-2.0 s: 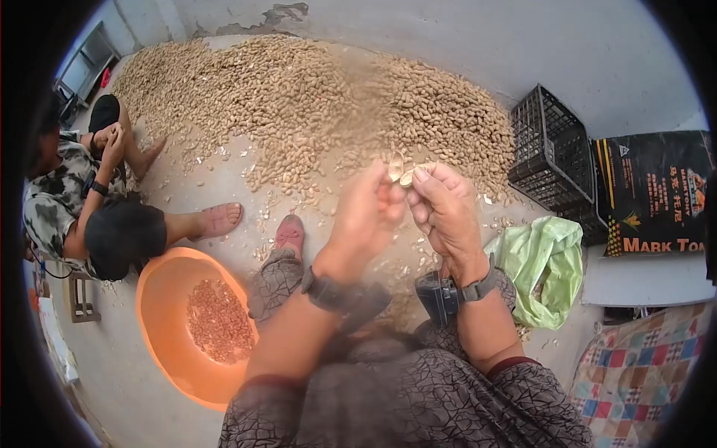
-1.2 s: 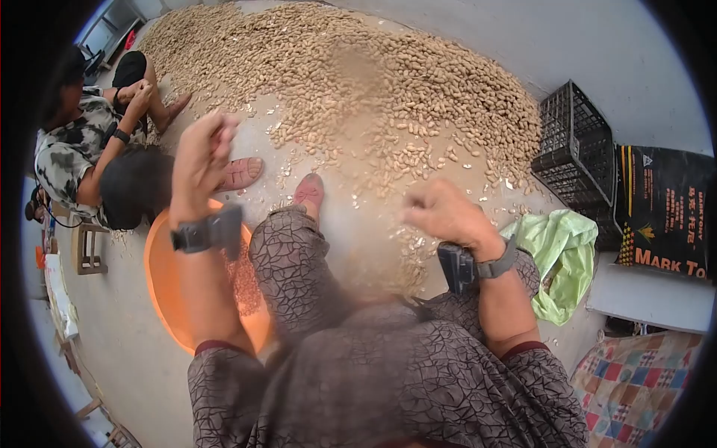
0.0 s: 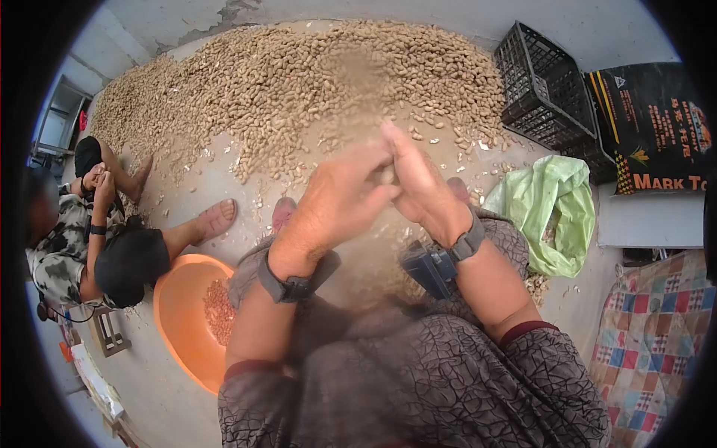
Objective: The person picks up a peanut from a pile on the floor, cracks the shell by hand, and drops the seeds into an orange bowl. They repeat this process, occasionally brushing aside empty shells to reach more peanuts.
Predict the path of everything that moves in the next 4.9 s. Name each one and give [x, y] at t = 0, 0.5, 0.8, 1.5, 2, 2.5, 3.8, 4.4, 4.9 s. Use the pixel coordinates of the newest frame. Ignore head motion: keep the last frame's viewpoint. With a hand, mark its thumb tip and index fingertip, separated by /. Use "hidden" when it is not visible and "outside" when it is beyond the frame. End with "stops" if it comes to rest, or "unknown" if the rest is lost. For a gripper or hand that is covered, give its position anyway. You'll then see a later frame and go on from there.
peanut pod: [387, 177] [343, 151] [351, 152] [362, 141] [369, 134] [370, 146] [366, 150] [364, 146] [363, 139]
left hand: [395, 187]/[394, 159] [338, 154]/[356, 137] [346, 165]/[374, 135] [374, 179]/[394, 155] [373, 161]/[391, 126] [372, 164]/[391, 144] [362, 150]/[369, 143] [356, 143]/[365, 155] [350, 130]/[372, 128]
right hand: [392, 121]/[365, 152] [355, 138]/[344, 140] [359, 138]/[348, 144] [362, 151]/[349, 157] [363, 144]/[353, 148] [357, 161]/[352, 161] [356, 168]/[358, 167] [366, 163]/[368, 173] [368, 146]/[359, 151]

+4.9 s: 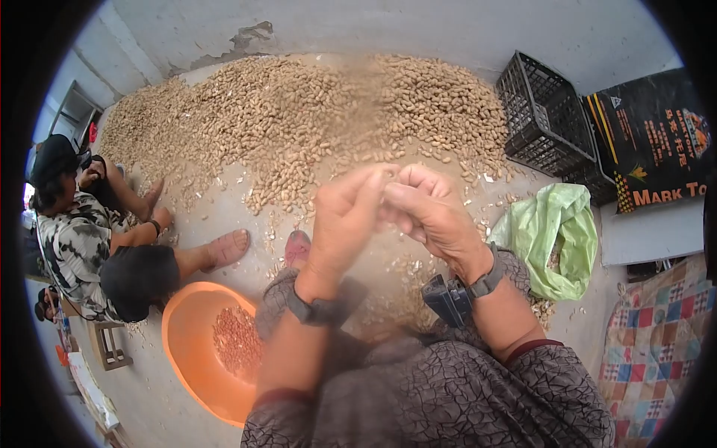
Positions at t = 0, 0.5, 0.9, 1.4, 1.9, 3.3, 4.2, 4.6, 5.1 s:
peanut pod: [390, 183] [395, 181] [397, 184] [401, 196] [390, 184] [379, 199] [400, 201] hidden hidden
peanut pod: hidden hidden hidden hidden hidden hidden hidden [421, 214] [402, 205]
left hand: [378, 175]/[396, 173] [389, 188]/[401, 179] [391, 184]/[408, 178] [398, 191]/[397, 205] [386, 184]/[395, 188] [383, 204]/[400, 196] [372, 213]/[384, 208] [368, 198]/[385, 205] [394, 195]/[402, 203]
right hand: [395, 190]/[386, 194] [401, 184]/[397, 197] [406, 187]/[403, 200] [407, 201]/[405, 210] [398, 186]/[394, 187] [389, 201]/[376, 189] [406, 184]/[404, 188] [413, 162]/[388, 189] [406, 163]/[385, 194]

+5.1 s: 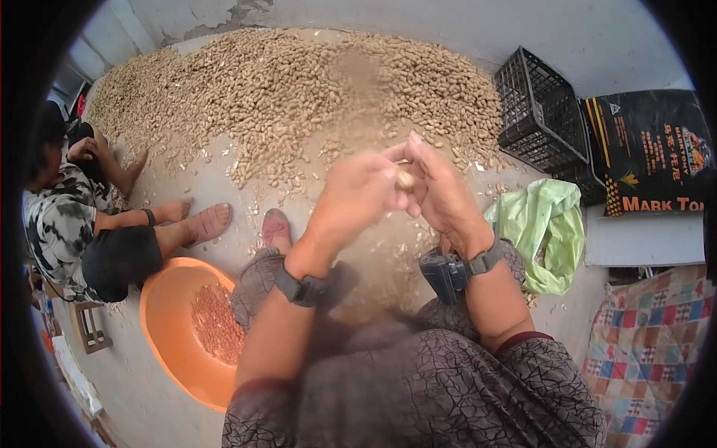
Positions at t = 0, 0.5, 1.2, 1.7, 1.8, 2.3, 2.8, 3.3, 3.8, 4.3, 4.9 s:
peanut pod: [404, 179] [392, 154] [397, 165] [403, 166] [404, 166] [410, 168] [401, 165] hidden hidden hidden [383, 159]
left hand: [399, 168]/[405, 177] [380, 148]/[395, 153] [403, 160]/[424, 173] [407, 179]/[428, 191] [410, 178]/[425, 175] [406, 192]/[423, 165] [397, 171]/[416, 170] [394, 160]/[408, 147] [383, 157]/[405, 146] [373, 150]/[397, 145] [370, 154]/[393, 152]
right hand: [414, 136]/[386, 167] [397, 163]/[398, 159] [398, 167]/[381, 159] [399, 172]/[378, 172] [402, 164]/[381, 168] [403, 176]/[382, 159] [385, 174]/[381, 161] [410, 147]/[387, 151] [399, 151]/[393, 160] [392, 147]/[382, 152] [387, 152]/[383, 162]

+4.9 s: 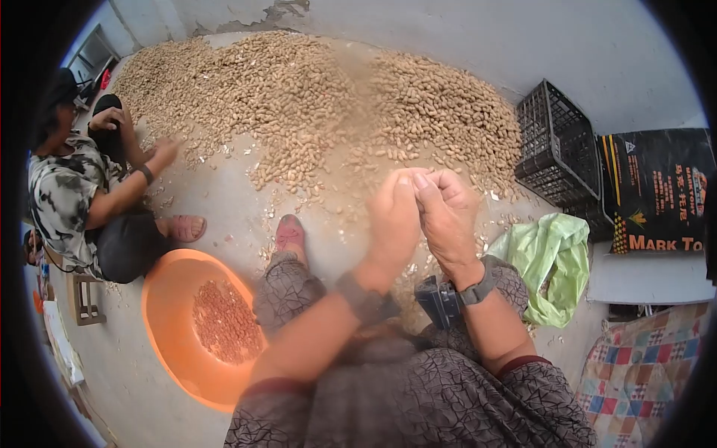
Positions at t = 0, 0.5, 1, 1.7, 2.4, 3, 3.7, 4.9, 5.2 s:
left hand: [405, 179]/[425, 179] [396, 175]/[412, 187] [416, 173]/[422, 193] [350, 159]/[370, 164] [314, 156]/[338, 155] [322, 159]/[341, 167] [296, 161]/[313, 168] [301, 168]/[314, 176] [296, 174]/[310, 186]
right hand: [420, 179]/[415, 188] [411, 191]/[411, 188] [419, 195]/[422, 183] [391, 255]/[396, 260] [386, 224]/[390, 221] [396, 235]/[393, 239] [419, 230]/[419, 232] [380, 200]/[381, 207] [357, 213]/[357, 211]

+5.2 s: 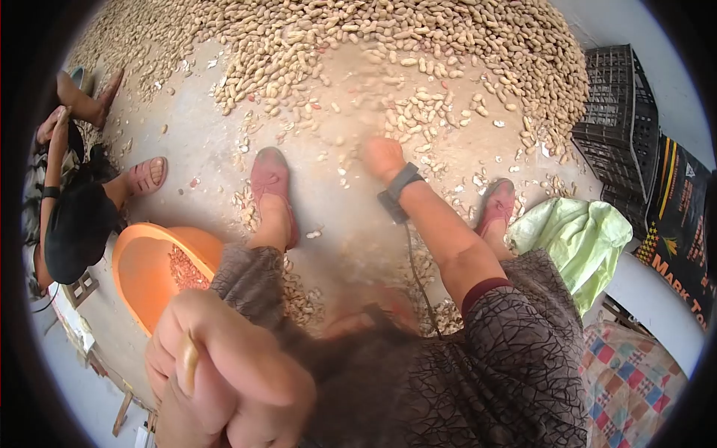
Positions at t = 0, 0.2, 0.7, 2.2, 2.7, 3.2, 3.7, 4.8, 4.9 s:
handful of peanuts: [417, 160] [420, 163] [429, 169] [407, 169] [507, 181] [578, 418] [622, 373] [645, 364] [641, 341]
peanut pod: hidden hidden hidden hidden hidden hidden hidden [680, 334] [672, 309]
left hand: [185, 338]/[247, 373] [185, 338]/[255, 383] [204, 327]/[277, 359] [227, 435]/[315, 431] [209, 388]/[324, 325] outside/[592, 400] unknown
right hand: [368, 152]/[367, 148] [374, 149]/[374, 145] [424, 145]/[417, 152] [400, 148]/[398, 154] [538, 129]/[512, 140] [624, 408]/[591, 421] [696, 319]/[663, 345] unknown

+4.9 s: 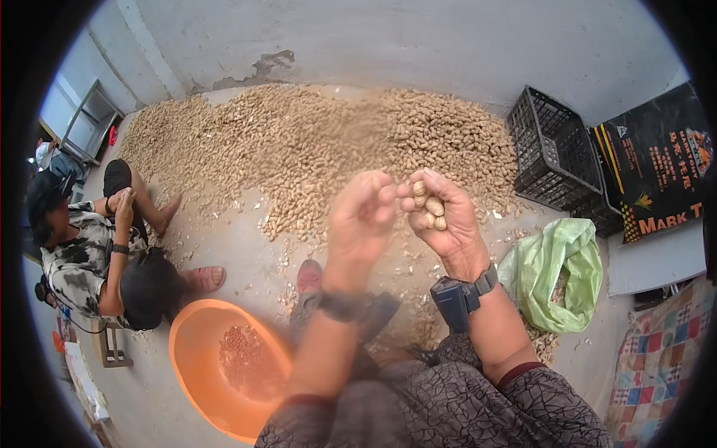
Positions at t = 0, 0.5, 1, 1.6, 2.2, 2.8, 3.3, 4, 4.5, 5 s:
peanut pod: [419, 188] hidden hidden hidden hidden [389, 192] [387, 196] [384, 203] [392, 214] [400, 225]
left hand: [364, 178]/[382, 175] [386, 181]/[405, 175] [400, 192]/[420, 195] [407, 205]/[423, 187] [385, 197]/[403, 209] [383, 187]/[399, 181] [384, 190]/[403, 188] [373, 191]/[387, 179] [387, 205]/[399, 219] [395, 226]/[404, 232]
right hand: [426, 178]/[413, 174] [413, 176]/[399, 182] [407, 187]/[405, 196] [407, 194]/[405, 197] [394, 199]/[397, 209] [398, 186]/[398, 197] [398, 189]/[398, 203] [393, 198]/[384, 199] [399, 216]/[395, 217] [406, 225]/[399, 222]

